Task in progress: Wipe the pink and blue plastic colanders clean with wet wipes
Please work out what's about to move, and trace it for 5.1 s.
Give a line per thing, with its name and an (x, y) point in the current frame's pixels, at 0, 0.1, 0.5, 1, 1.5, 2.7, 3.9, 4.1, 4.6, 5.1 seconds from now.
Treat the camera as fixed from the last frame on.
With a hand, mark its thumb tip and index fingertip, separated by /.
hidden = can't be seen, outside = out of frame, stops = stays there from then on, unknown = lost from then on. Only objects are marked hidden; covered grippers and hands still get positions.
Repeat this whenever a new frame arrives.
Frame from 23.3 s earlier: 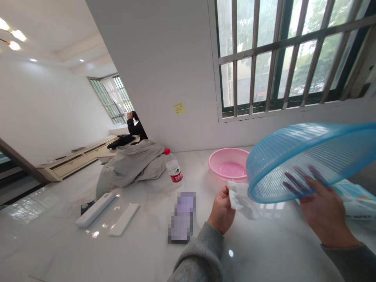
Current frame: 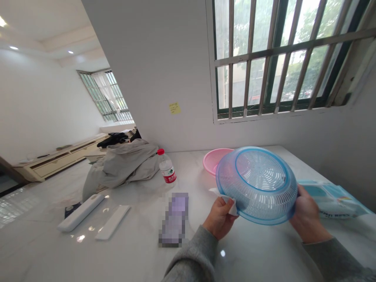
blue plastic colander: (257, 185) (256, 184) (254, 183) (250, 180) (253, 185) (257, 182) (252, 187) (252, 188) (254, 181) (252, 192)
white wet wipe: (228, 203) (229, 204) (230, 205) (228, 201) (226, 202) (221, 197) (214, 196) (215, 197) (222, 200) (214, 197)
left hand: (235, 198)/(231, 209) (237, 201)/(233, 212) (239, 206)/(240, 210) (231, 198)/(231, 207) (231, 200)/(230, 207) (229, 192)/(234, 193) (224, 193)/(225, 190) (223, 191)/(227, 190) (230, 194)/(232, 191) (221, 188)/(225, 188)

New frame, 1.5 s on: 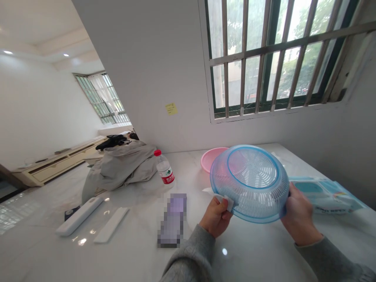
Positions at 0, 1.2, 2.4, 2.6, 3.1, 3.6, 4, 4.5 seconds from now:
white wet wipe: (223, 201) (218, 196) (212, 195) (212, 196) (220, 199) (211, 196) (219, 199) (209, 195)
left hand: (228, 199)/(228, 206) (225, 191)/(231, 192) (221, 191)/(223, 189) (220, 190)/(224, 188) (227, 192)/(229, 190) (218, 187)/(222, 187) (228, 193)/(231, 189) (216, 186)/(221, 184)
right hand: (285, 181)/(283, 179) (289, 185)/(291, 180) (280, 179)/(279, 174) (282, 181)/(282, 177) (286, 182)/(284, 180) (283, 177)/(281, 175) (290, 180)/(290, 179) (281, 179)/(280, 177)

